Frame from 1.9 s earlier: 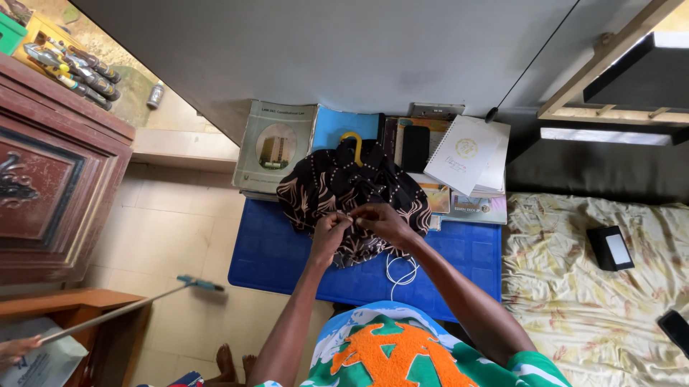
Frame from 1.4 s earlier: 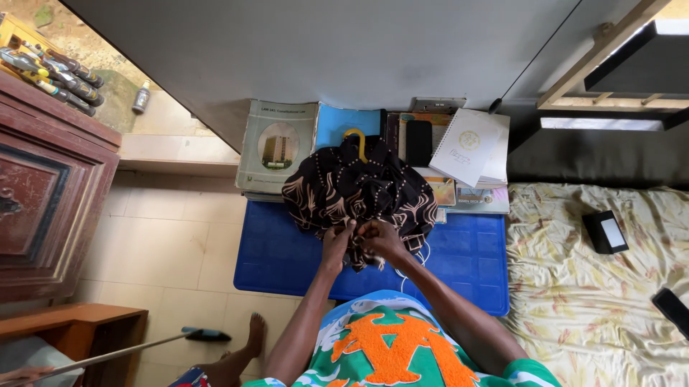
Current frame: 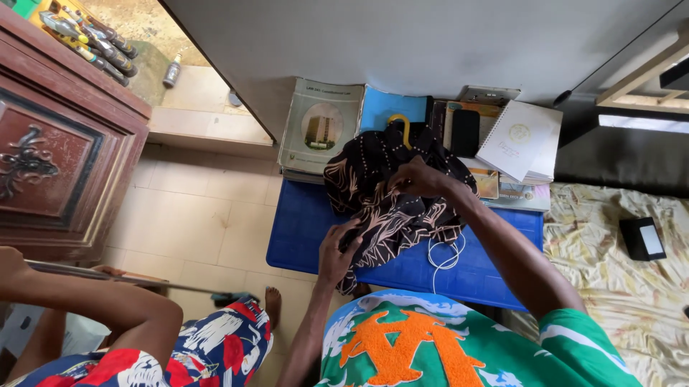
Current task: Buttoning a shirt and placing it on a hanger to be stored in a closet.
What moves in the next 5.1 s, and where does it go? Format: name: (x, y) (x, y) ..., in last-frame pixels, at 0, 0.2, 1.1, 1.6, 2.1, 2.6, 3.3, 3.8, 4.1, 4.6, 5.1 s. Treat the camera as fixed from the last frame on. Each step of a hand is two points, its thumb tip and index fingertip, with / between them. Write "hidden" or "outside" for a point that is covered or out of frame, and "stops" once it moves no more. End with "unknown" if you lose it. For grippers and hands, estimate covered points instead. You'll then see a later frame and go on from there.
left hand: (362, 237)/(357, 220) (371, 242)/(365, 231) (379, 232)/(369, 229) (371, 248)/(365, 246) (346, 248)/(346, 242) (330, 243)/(328, 237) (336, 245)/(337, 237) (327, 248)/(331, 237) (349, 242)/(344, 237) (347, 238)/(348, 240) (346, 238)/(344, 239)
right hand: (397, 194)/(390, 189) (403, 193)/(397, 190) (405, 188)/(402, 186) (403, 200)/(401, 195) (404, 201)/(397, 189) (407, 199)/(397, 187) (407, 191)/(395, 180) (402, 193)/(394, 178) (395, 189)/(397, 187) (405, 181)/(401, 181) (398, 184)/(395, 178)

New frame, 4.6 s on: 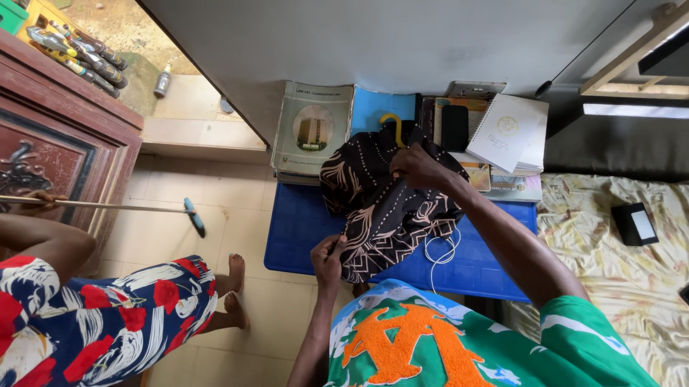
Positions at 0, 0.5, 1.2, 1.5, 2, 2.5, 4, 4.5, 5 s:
left hand: (344, 237)/(345, 239) (343, 236)/(341, 238) (379, 196)/(371, 193) (376, 198)/(367, 202) (361, 202)/(357, 209) (358, 209)/(355, 218) (371, 210)/(365, 213) (375, 214)/(370, 218) (375, 218)/(367, 223)
right hand: (399, 177)/(395, 177) (392, 180)/(388, 175) (388, 184)/(373, 179) (392, 188)/(386, 181) (399, 163)/(386, 156) (386, 190)/(376, 178) (399, 171)/(392, 166) (393, 168)/(394, 163) (401, 159)/(399, 151)

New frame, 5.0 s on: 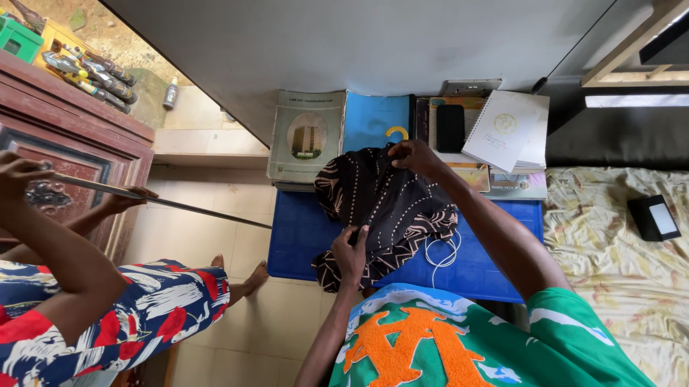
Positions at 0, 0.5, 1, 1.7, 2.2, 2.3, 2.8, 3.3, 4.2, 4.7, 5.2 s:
left hand: (366, 226)/(360, 231) (364, 231)/(359, 236) (362, 238)/(356, 241) (362, 234)/(357, 240) (366, 233)/(359, 239) (366, 234)/(361, 239) (363, 228)/(355, 219) (395, 190)/(388, 189) (390, 198)/(388, 194) (395, 189)/(390, 188) (395, 192)/(395, 183)
right hand: (393, 164)/(391, 156) (397, 160)/(396, 156) (398, 174)/(388, 165) (400, 168)/(394, 162) (398, 174)/(395, 163) (399, 177)/(392, 165) (395, 181)/(389, 168) (396, 175)/(386, 164) (398, 177)/(385, 173) (395, 178)/(390, 171) (397, 177)/(396, 168)

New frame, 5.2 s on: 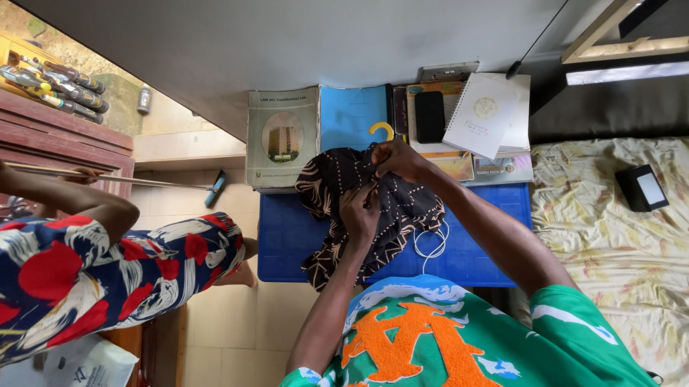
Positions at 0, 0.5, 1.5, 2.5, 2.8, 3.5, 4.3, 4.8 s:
black patterned shirt: (370, 211) (370, 210) (370, 210) (369, 209) (368, 207) (367, 213) (318, 253) (279, 297)
yellow plastic hanger: (388, 132) (388, 132) (388, 132) (381, 150) (381, 149) (381, 158) (320, 191) (272, 215)
left hand: (374, 192)/(374, 182) (384, 188)/(377, 184) (375, 189)/(367, 190) (374, 189)/(357, 179) (367, 166)/(370, 149) (359, 172)/(360, 159) (274, 204)/(274, 193) (231, 252)/(221, 225)
right hand: (377, 173)/(375, 165) (376, 174)/(372, 164) (377, 170)/(373, 162) (387, 166)/(385, 163) (389, 160)/(389, 144) (374, 168)/(387, 163) (324, 196)/(329, 176) (282, 213)/(284, 204)

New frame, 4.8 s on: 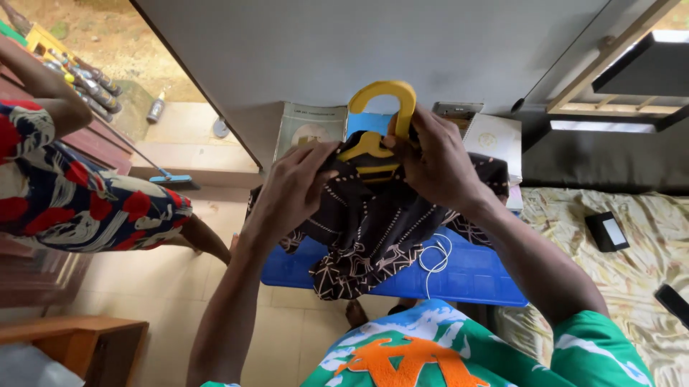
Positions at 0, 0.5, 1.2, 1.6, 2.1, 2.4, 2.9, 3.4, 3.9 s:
black patterned shirt: (371, 215) (410, 195) (475, 182) (476, 194) (475, 204) (467, 208) (448, 205) (416, 196) (409, 183)
yellow plastic hanger: (377, 143) (456, 84) (504, 61) (497, 71) (483, 97) (464, 100) (429, 100) (363, 80) (361, 71)
left hand: (332, 174)/(336, 144) (297, 160)/(301, 107) (352, 106)/(359, 84) (433, 123)/(416, 89) (447, 120)/(430, 93) (436, 118)/(435, 89) (424, 99)/(402, 78) (372, 87)/(334, 83) (367, 80)/(328, 65)
right hand: (391, 138)/(397, 128) (493, 60)/(511, 38) (553, 38)/(563, 31) (538, 45)/(554, 34) (509, 86)/(516, 69) (514, 103)/(517, 60) (541, 97)/(531, 92) (519, 116)/(513, 66) (572, 38)/(555, 41)

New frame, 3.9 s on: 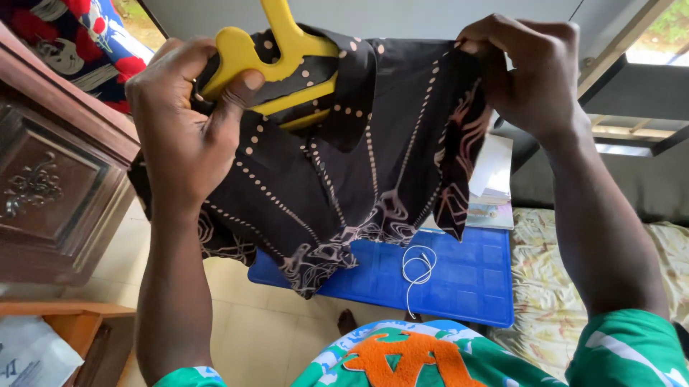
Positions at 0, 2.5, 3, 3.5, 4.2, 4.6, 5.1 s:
black patterned shirt: (323, 172) (327, 143) (326, 107) (347, 76) (357, 97) (339, 102) (346, 101)
yellow plastic hanger: (271, 71) (342, 40) hidden hidden hidden hidden hidden
left hand: (262, 76)/(235, 63) (277, 18)/(286, 52) (294, 33)/(294, 17) (370, 135)/(345, 142) (375, 57)/(346, 34) (344, 60)/(325, 46) (362, 145)/(345, 134)
right hand: (479, 51)/(463, 54) (357, 58)/outside unknown

